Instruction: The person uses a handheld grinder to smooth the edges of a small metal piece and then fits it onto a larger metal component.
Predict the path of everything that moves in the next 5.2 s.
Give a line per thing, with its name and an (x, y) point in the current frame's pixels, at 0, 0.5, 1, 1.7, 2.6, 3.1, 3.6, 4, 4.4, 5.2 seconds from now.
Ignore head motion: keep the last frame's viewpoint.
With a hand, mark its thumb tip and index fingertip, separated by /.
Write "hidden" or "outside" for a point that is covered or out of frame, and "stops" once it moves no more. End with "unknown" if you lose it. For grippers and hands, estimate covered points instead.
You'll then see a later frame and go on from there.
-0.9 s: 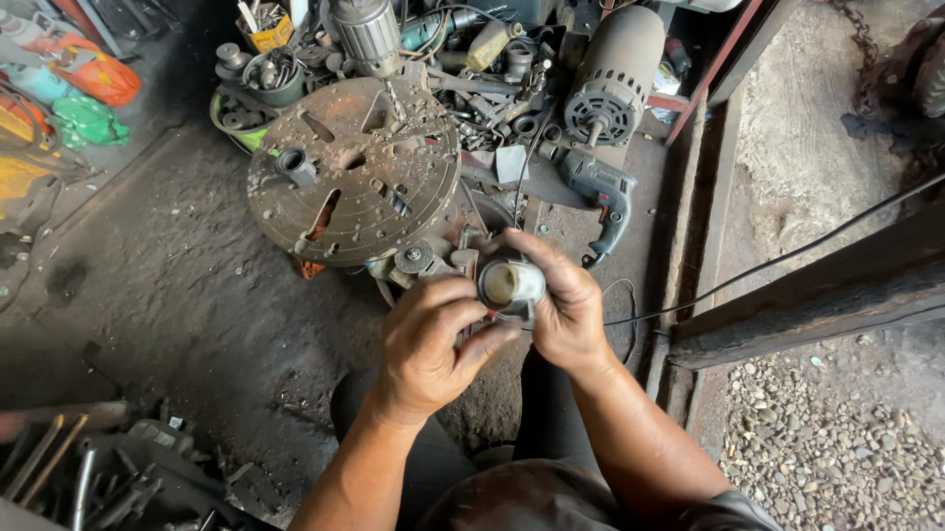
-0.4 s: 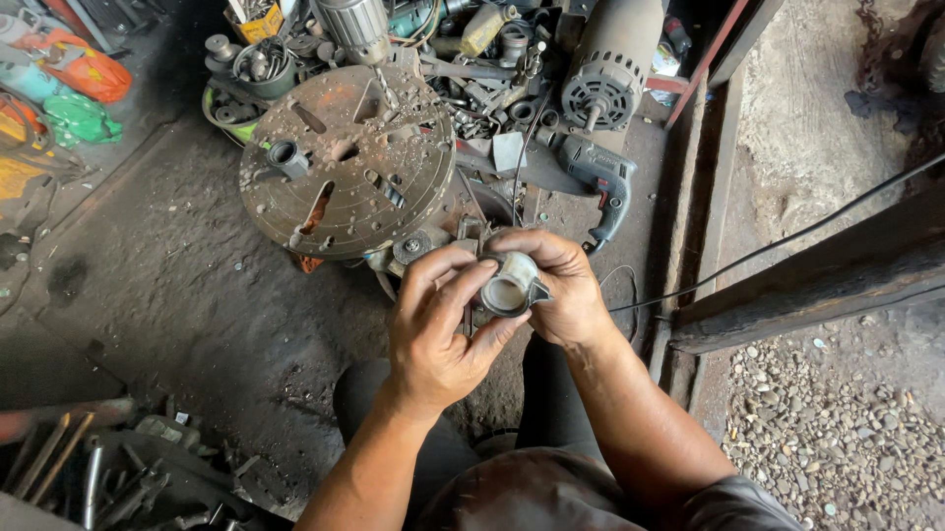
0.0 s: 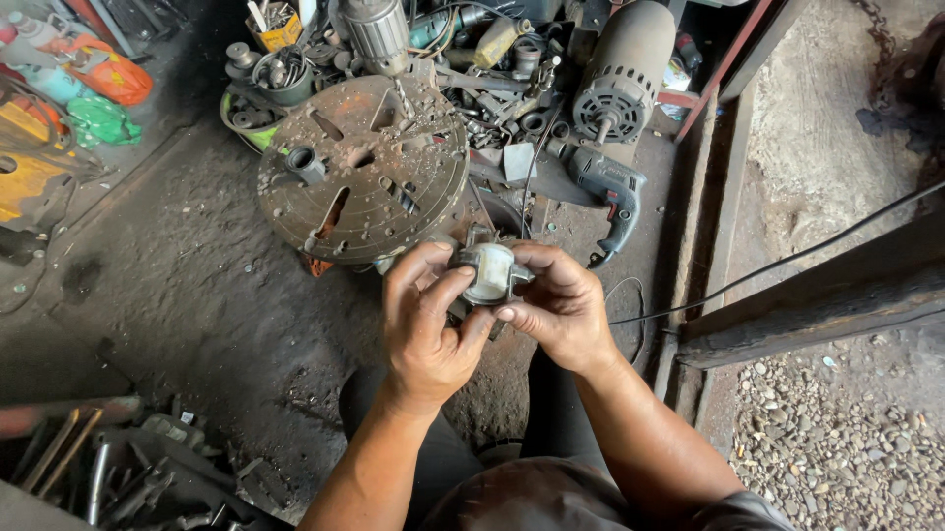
metal bracket with white plastic bushing: (490, 274) (490, 286) (492, 308) (502, 304) (508, 285) (508, 286) (503, 287) (498, 286) (499, 278) (485, 273)
left hand: (497, 300)/(471, 270) (470, 313)/(466, 251) (475, 345)/(465, 294) (489, 334)/(487, 280) (506, 323)/(471, 261) (514, 331)/(494, 303) (517, 324)/(475, 286) (508, 319)/(462, 273) (472, 295)/(470, 258) (450, 258)/(475, 253)
right hand: (508, 310)/(513, 257) (508, 316)/(512, 259) (519, 347)/(517, 286) (528, 328)/(524, 285) (537, 300)/(532, 254) (529, 297)/(528, 262) (536, 293)/(527, 255) (531, 291)/(518, 257) (528, 270)/(509, 246) (517, 253)/(493, 250)

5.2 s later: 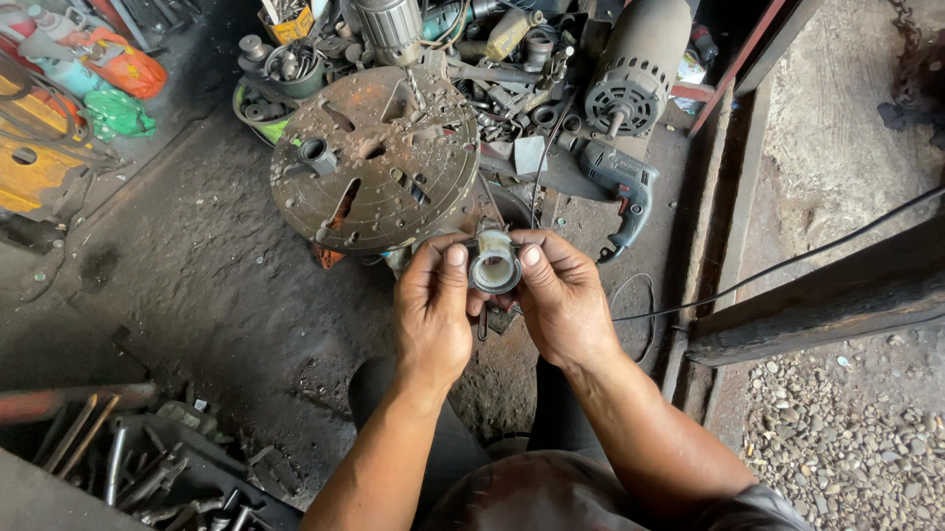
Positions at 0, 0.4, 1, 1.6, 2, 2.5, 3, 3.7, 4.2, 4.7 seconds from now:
metal bracket with white plastic bushing: (495, 264) (496, 266) (503, 265) (472, 272) (427, 338) (428, 369) (444, 382) (456, 351) stops
left hand: (460, 249)/(485, 244) (460, 244)/(485, 243) (466, 248)/(486, 237) (429, 268)/(475, 234) (399, 314)/(433, 316) (414, 346)/(435, 352) (430, 360)/(453, 366) (466, 346)/(450, 324) (446, 329)/(463, 348) (444, 336)/(459, 351)
right hand: (527, 244)/(503, 242) (526, 243)/(500, 242) (545, 258)/(516, 242) (467, 313)/(476, 275) (491, 345)/(487, 330) (538, 403)/(532, 389) (531, 392)/(531, 381) (448, 349)/(442, 324) (454, 356)/(452, 339) (455, 352)/(455, 338)

